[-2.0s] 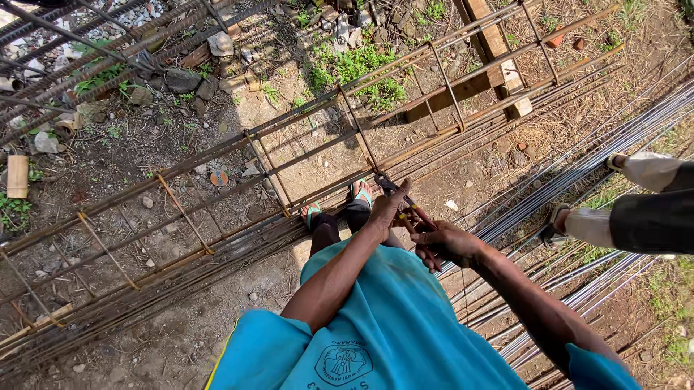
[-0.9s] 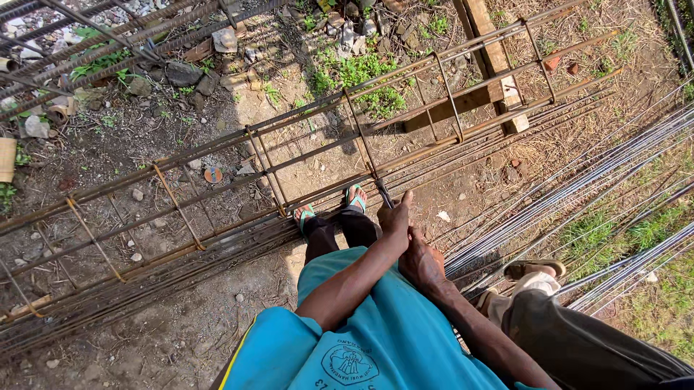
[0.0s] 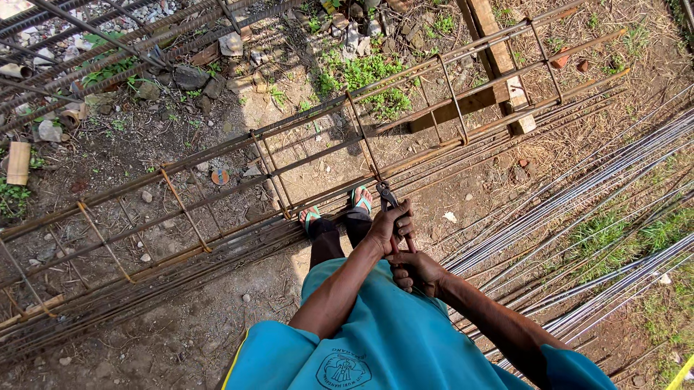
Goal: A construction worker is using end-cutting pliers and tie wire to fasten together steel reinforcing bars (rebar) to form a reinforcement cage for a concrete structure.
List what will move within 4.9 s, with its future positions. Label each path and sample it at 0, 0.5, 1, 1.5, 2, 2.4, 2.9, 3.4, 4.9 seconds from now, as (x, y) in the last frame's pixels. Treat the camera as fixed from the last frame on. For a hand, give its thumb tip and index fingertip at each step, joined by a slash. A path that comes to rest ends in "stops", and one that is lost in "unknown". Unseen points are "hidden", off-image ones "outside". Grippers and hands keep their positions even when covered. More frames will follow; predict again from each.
red-handled end-cutting pliers: (395, 217) (399, 215) (405, 216) (407, 214) (403, 212) (395, 207) (400, 213) (414, 207) (422, 168)
left hand: (411, 202)/(413, 218) (421, 211)/(392, 205) (423, 211)/(397, 208) (421, 214)/(398, 210) (419, 217)/(393, 208) (410, 196)/(410, 215) (411, 195)/(415, 216) (429, 191)/(432, 202) (376, 171)/(384, 169)
right hand: (389, 263)/(396, 270) (402, 257)/(405, 265) (415, 246)/(413, 252) (411, 242)/(409, 258) (408, 251)/(409, 259) (399, 256)/(414, 246) (400, 261)/(404, 266) (415, 253)/(422, 258) (417, 177)/(414, 183)

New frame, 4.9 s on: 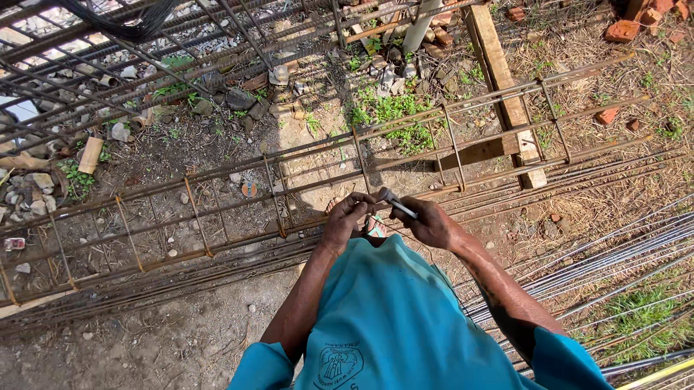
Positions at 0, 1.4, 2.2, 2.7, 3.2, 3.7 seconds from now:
red-handled end-cutting pliers: (403, 209) (387, 192) (384, 182) (382, 175) (396, 190) (423, 209)
left hand: (364, 206)/(372, 205) (357, 157)/(353, 155) (363, 165)/(360, 162) (361, 161)/(362, 159) (349, 138)/(346, 129) (357, 136)/(359, 129)
right hand: (397, 217)/(396, 223) (376, 206)/(379, 209) (376, 197)/(372, 193) (375, 191)/(370, 188) (398, 207)/(400, 207) (417, 221)/(412, 220)

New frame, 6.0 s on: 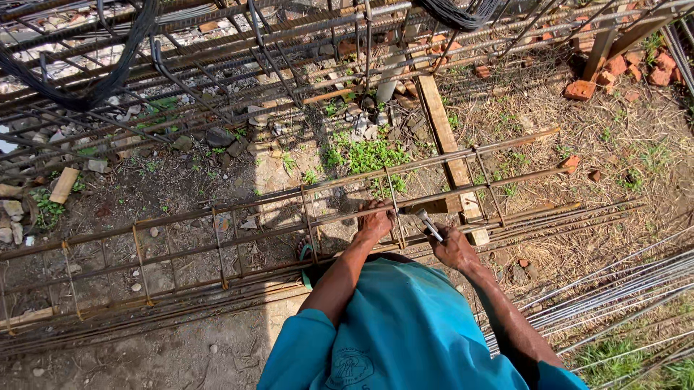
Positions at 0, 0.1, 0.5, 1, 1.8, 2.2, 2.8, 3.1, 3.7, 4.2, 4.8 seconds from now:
red-handled end-cutting pliers: (433, 229) (442, 235) (479, 272) (463, 290) (447, 278) (454, 279) (481, 264) (477, 267) (431, 244) stops
left hand: (387, 199)/(381, 195) (393, 203)/(388, 200) (381, 214)/(382, 204) (394, 208)/(391, 212) (396, 207)/(393, 212) (395, 211)/(390, 211) (392, 214)/(389, 207) (391, 215)/(387, 205) (380, 206)/(371, 198) (373, 171)/(352, 178) (369, 185)/(366, 182)
right hand: (433, 247)/(431, 229) (435, 249)/(436, 231) (464, 284)/(460, 263) (462, 308)/(458, 290) (444, 288)/(444, 277) (457, 290)/(450, 278) (464, 266)/(466, 273) (454, 274)/(442, 246) (440, 261)/(428, 239) (431, 253)/(425, 238) (426, 250)/(427, 246)

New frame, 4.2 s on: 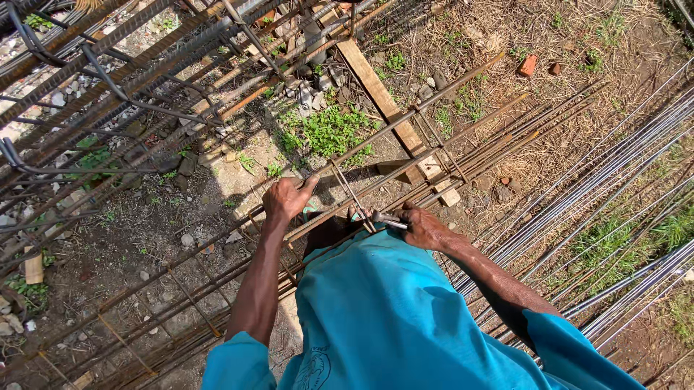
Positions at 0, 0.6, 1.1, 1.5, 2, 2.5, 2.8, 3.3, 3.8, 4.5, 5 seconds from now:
left hand: (315, 180)/(298, 188) (315, 196)/(311, 193) (333, 192)/(326, 193) (333, 191)/(324, 175) (337, 177)/(326, 184) (346, 202)/(324, 170) (337, 205)/(320, 172) (339, 204)/(315, 167) (328, 204)/(324, 205) (332, 209)/(325, 211) (341, 204)/(331, 205)

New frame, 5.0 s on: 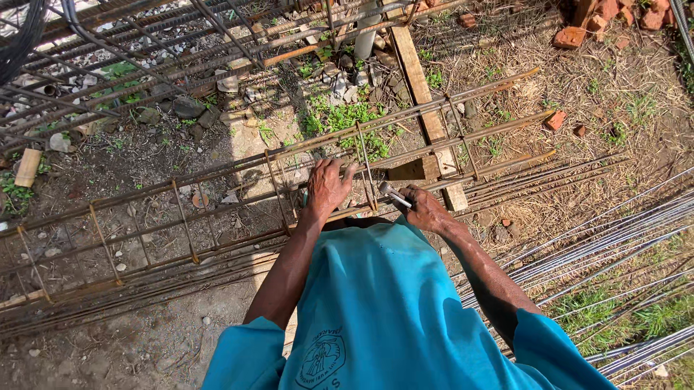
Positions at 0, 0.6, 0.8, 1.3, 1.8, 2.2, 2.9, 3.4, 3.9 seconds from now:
red-handled end-cutting pliers: (400, 199) (422, 221) (412, 224) (415, 230) (419, 233) (412, 221) (393, 220) (392, 214) (398, 218)
left hand: (358, 168)/(347, 169) (374, 155)/(363, 148) (369, 158)/(369, 150) (370, 155)/(372, 156) (371, 153)/(362, 155) (377, 218)/(363, 209) (368, 205)/(367, 197) (354, 195)/(357, 194) (351, 198)/(353, 201)
right hand: (401, 211)/(397, 209) (407, 227)/(406, 220) (403, 233)/(401, 234) (403, 239)/(407, 248) (414, 243)/(417, 246) (415, 242)/(418, 228) (393, 233)/(391, 216) (385, 221)/(384, 220) (377, 215)/(384, 223)

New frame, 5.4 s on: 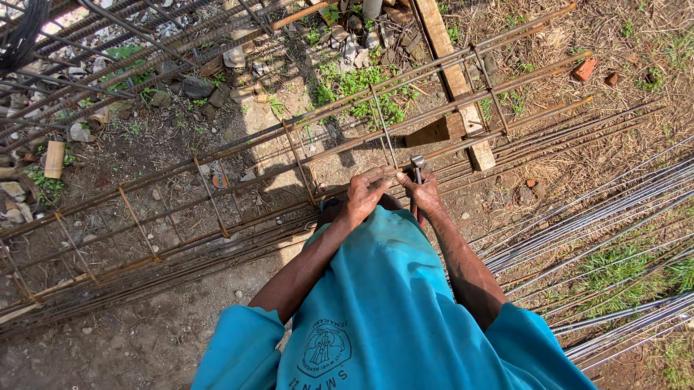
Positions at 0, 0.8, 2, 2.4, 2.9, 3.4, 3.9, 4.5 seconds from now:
red-handled end-cutting pliers: (419, 182) (419, 183) (417, 182) (415, 180) (416, 180) (412, 177) (396, 182) (404, 183)
left hand: (395, 182)/(398, 171) (406, 174)/(400, 171) (405, 168)/(380, 158) (403, 167)/(387, 152) (393, 163)/(391, 168) (397, 168)/(394, 178) (392, 172)/(393, 175) (396, 179)/(394, 174)
right hand: (396, 176)/(405, 185) (397, 174)/(406, 186) (399, 186)/(404, 184) (398, 185)/(402, 183) (390, 179)/(402, 185) (396, 183)/(406, 175) (401, 208)/(407, 188) (405, 200)/(406, 189)

